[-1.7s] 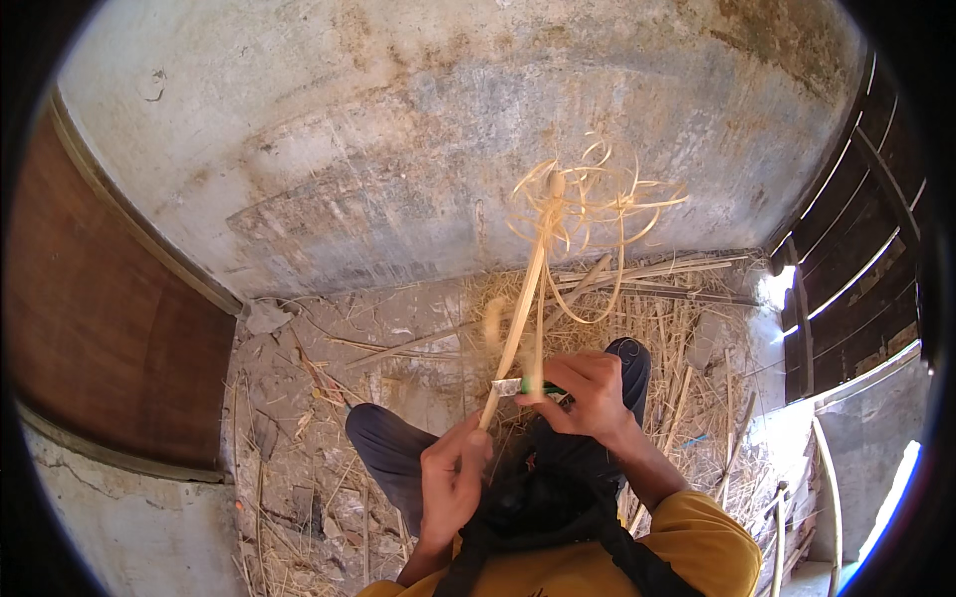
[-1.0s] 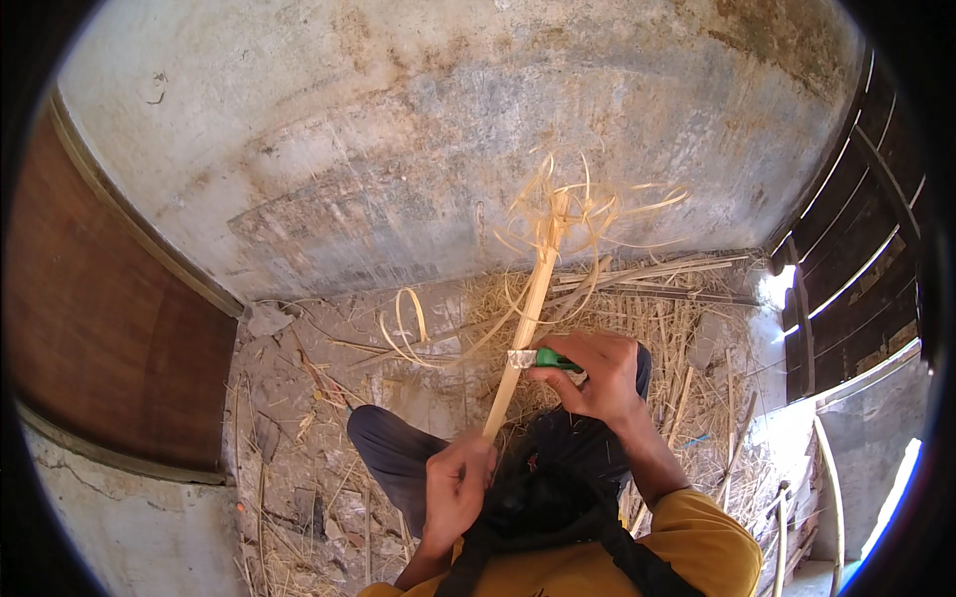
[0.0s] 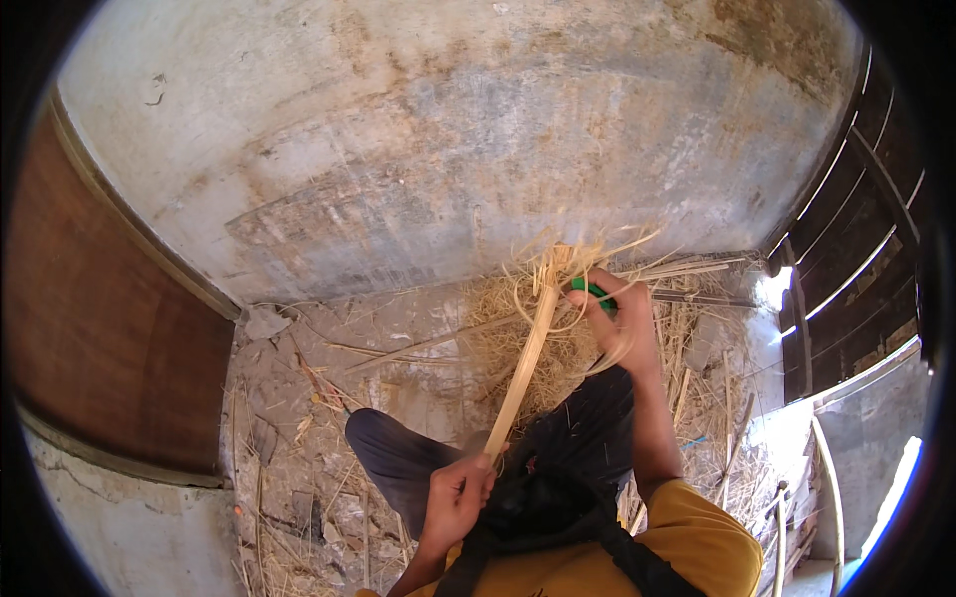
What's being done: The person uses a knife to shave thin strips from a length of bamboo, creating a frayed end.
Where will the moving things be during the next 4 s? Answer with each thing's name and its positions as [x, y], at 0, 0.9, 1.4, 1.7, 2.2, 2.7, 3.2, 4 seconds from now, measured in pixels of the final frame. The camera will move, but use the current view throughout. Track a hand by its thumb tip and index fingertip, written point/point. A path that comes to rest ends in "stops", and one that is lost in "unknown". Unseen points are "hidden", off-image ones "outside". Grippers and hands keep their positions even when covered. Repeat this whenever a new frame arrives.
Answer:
long bamboo strip with frayed end: [526, 366] [517, 324] [519, 324] [520, 325] [528, 347] [522, 364] [508, 375] [491, 378]
green utility knife: [587, 290] [532, 382] [538, 380] [540, 377] [577, 338] [601, 297] [591, 326] [573, 289]
left hand: [485, 456]/[497, 467] [483, 429]/[480, 407] [487, 431]/[480, 408] [487, 431]/[476, 408] [490, 446]/[480, 425] [489, 454]/[479, 434] [480, 443]/[465, 418] [474, 437]/[457, 412]
right hand: [570, 295]/[576, 285] [520, 396]/[532, 370] [523, 394]/[537, 368] [525, 391]/[539, 366] [558, 346]/[574, 322] [589, 303]/[593, 290] [565, 325]/[563, 321] [555, 303]/[566, 246]

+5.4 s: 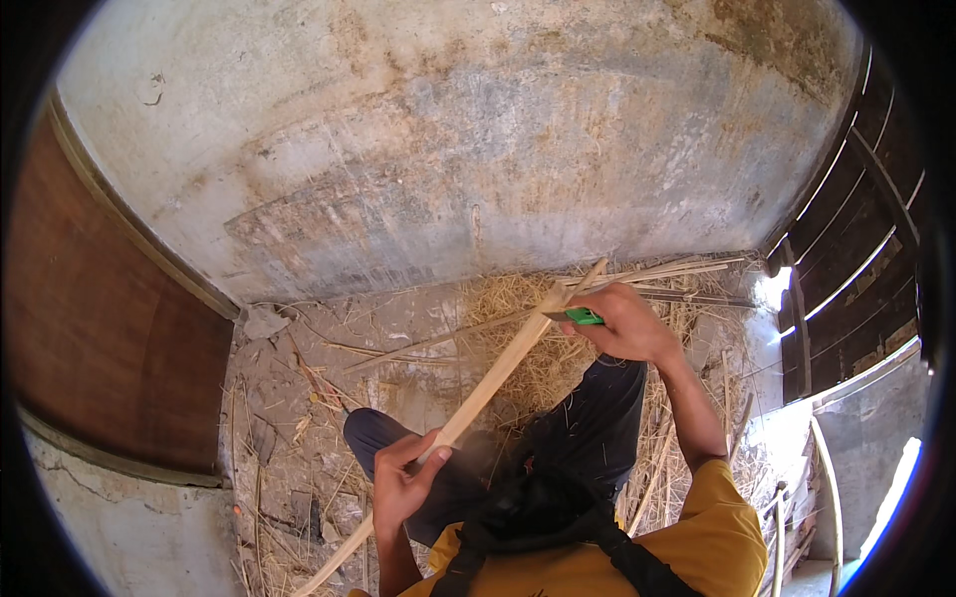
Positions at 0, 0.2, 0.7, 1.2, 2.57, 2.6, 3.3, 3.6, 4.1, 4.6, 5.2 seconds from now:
long bamboo strip with frayed end: [472, 404] [467, 406] [449, 354] [497, 336] [502, 260] [503, 260] [520, 259] [520, 258] [521, 259] [523, 266] [517, 281]
green utility knife: [580, 316] [581, 301] [669, 262] [534, 351] [522, 383] [517, 389] [508, 396] [507, 396] [508, 394] [511, 392] [517, 373]
left hand: [446, 451]/[440, 430] [448, 443]/[444, 424] [432, 416]/[437, 412] [462, 409]/[484, 409] [466, 425]/[470, 422] [468, 424]/[471, 420] [474, 423]/[472, 420] [474, 425]/[470, 422] [472, 430]/[470, 424] [472, 435]/[470, 430] [466, 442]/[463, 435]
right hand: [570, 329]/[568, 317] [568, 312]/[569, 292] [646, 254]/[662, 223] [505, 361]/[515, 333] [508, 398]/[517, 375] [506, 403]/[514, 378] [499, 412]/[506, 384] [499, 410]/[506, 384] [501, 408]/[507, 379] [507, 398]/[514, 372] [509, 386]/[515, 359]

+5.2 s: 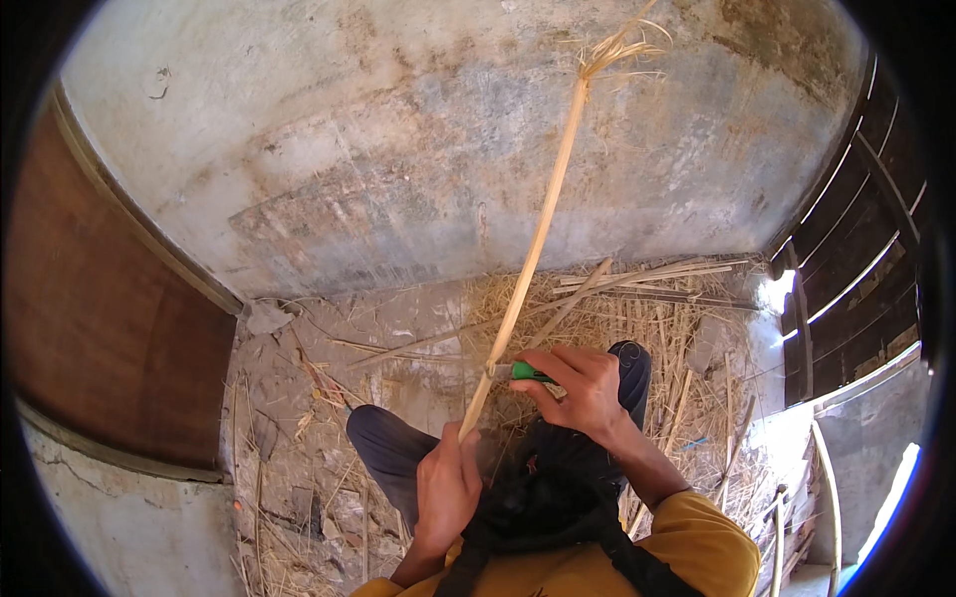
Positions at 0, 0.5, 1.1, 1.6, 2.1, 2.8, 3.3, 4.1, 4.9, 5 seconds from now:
long bamboo strip with frayed end: [524, 279] [561, 339] [556, 278] [570, 277] [592, 258] [540, 236] [538, 236] [527, 257] [554, 287] [563, 280]
green utility knife: [524, 372] [621, 268] [571, 332] [582, 330] [605, 320] [528, 407] [529, 404] [540, 364] [568, 327] [574, 324]
left hand: [471, 440]/[468, 433] [481, 467]/[479, 464] [479, 428]/[505, 440] [501, 422]/[519, 431] [504, 431]/[517, 447] [489, 431]/[492, 431] [486, 434]/[485, 435] [479, 449]/[474, 442] [494, 450]/[483, 438] [502, 440]/[490, 422]
right hand: [516, 385]/[522, 357] [607, 266]/[611, 261] [537, 341]/[532, 343] [551, 334]/[545, 335] [577, 322]/[565, 317] [521, 422]/[527, 392] [520, 417]/[529, 388] [528, 379]/[539, 349] [519, 354]/[515, 324] [525, 350]/[520, 320]

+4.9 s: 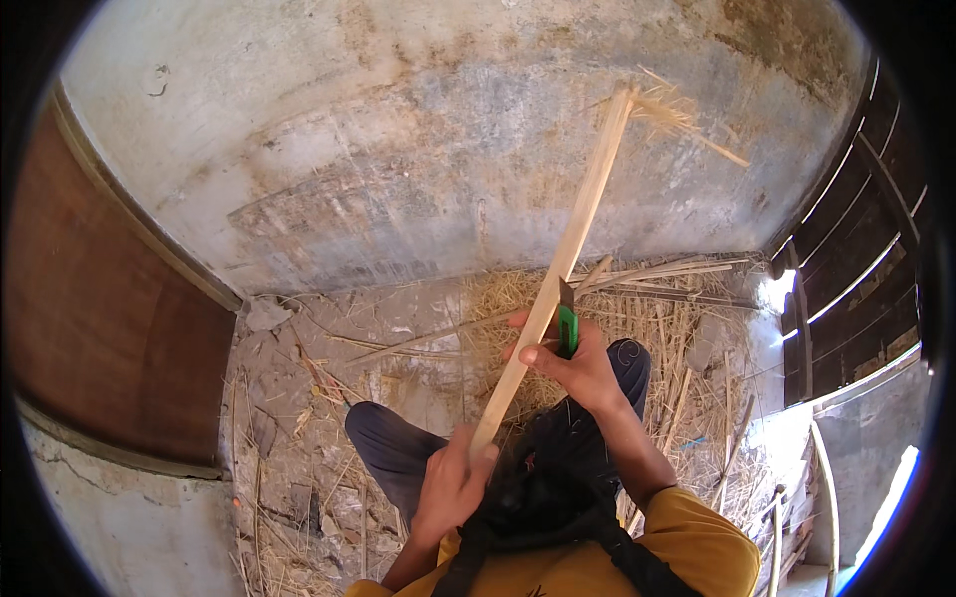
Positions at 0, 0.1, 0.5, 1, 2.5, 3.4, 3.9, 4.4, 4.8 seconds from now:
long bamboo strip with frayed end: [554, 284] [563, 276] [564, 292] [557, 267] [545, 289] [551, 262] [552, 250] [546, 267] [550, 292]
green utility knife: [568, 324] [573, 321] [576, 326] [538, 392] [589, 314] [531, 395] [527, 401] [545, 378] [579, 341]
left hand: [493, 447]/[482, 435] [500, 437]/[488, 419] [509, 417]/[492, 390] [505, 416]/[488, 387] [491, 443]/[481, 424] [501, 421]/[496, 395] [494, 424]/[499, 404] [496, 423]/[485, 400] [498, 436]/[487, 413]
right hand: [518, 351]/[514, 320] [524, 346]/[519, 316] [553, 347]/[547, 320] [521, 407]/[534, 380] [559, 324]/[572, 309] [519, 409]/[524, 381] [518, 413]/[526, 383] [526, 395]/[541, 368] [550, 360]/[565, 337]

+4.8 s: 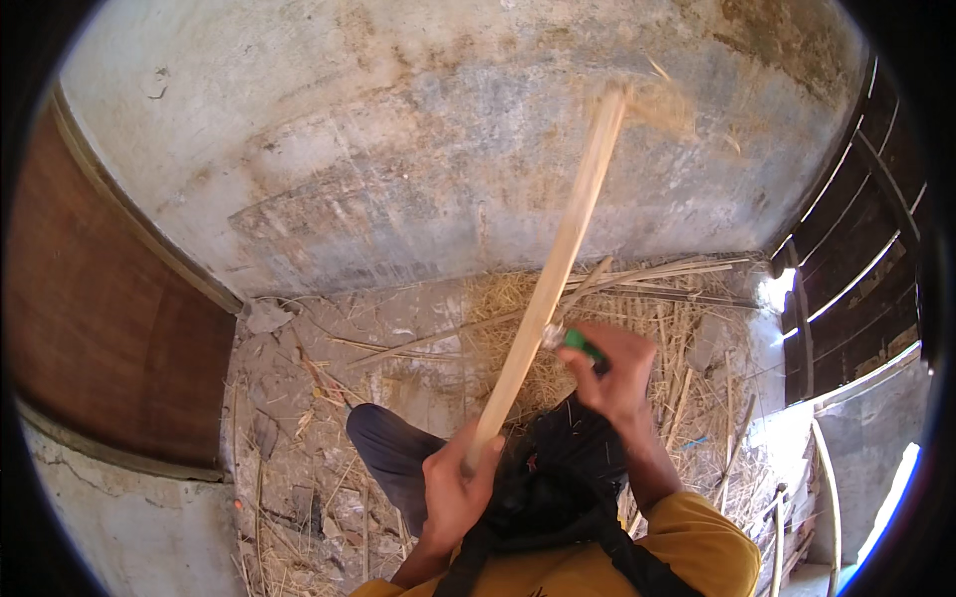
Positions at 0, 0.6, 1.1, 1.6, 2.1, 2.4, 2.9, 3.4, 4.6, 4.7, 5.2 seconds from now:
long bamboo strip with frayed end: [547, 294] [546, 347] [547, 331] [542, 296] [540, 285] [537, 285] [527, 294] [523, 296] [529, 355] stops
green utility knife: [577, 343] [623, 270] [595, 321] [569, 356] [547, 376] [548, 375] [542, 375] [537, 376] [613, 276] [611, 276] [596, 296]
left hand: [497, 438]/[486, 415] [489, 459]/[481, 444] [513, 430]/[487, 396] [504, 418]/[497, 382] [494, 422]/[496, 397] [494, 425]/[494, 406] [488, 428]/[490, 413] [485, 429]/[487, 418] [477, 459]/[476, 465] [477, 460]/[476, 466] [474, 451]/[489, 471]
right hand: [547, 363]/[562, 339] [604, 279]/[598, 270] [551, 324]/[540, 314] [549, 375]/[555, 352] [532, 393]/[548, 364] [530, 389]/[548, 361] [525, 389]/[541, 359] [520, 390]/[538, 359] [598, 276]/[609, 264] [596, 276]/[607, 264] [603, 273]/[574, 297]

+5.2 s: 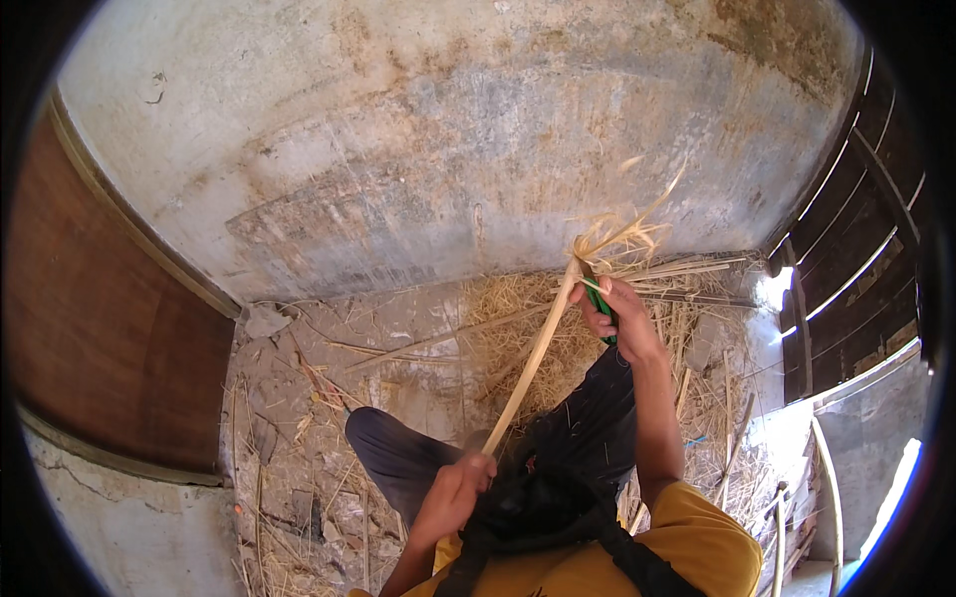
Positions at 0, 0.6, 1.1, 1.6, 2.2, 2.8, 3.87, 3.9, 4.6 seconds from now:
long bamboo strip with frayed end: [533, 361] [496, 339] [513, 324] [518, 306] [519, 309] [526, 342] [508, 338] [504, 334] [516, 335]
green utility knife: [596, 297] [574, 327] [522, 382] [517, 398] [523, 392] [565, 335] [568, 327] [560, 337] [528, 384]
left hand: [475, 452]/[490, 472] [456, 426]/[482, 455] [470, 424]/[486, 443] [475, 417]/[490, 433] [477, 423]/[492, 440] [484, 450]/[489, 458] [476, 441]/[483, 447] [475, 440]/[482, 444] [485, 429]/[476, 426]
right hand: [602, 274]/[573, 298] [561, 335]/[562, 315] [514, 398]/[524, 372] [507, 413]/[520, 387] [515, 404]/[528, 381] [545, 350]/[557, 330] [554, 334]/[552, 321] [547, 345]/[547, 329] [519, 401]/[528, 371]

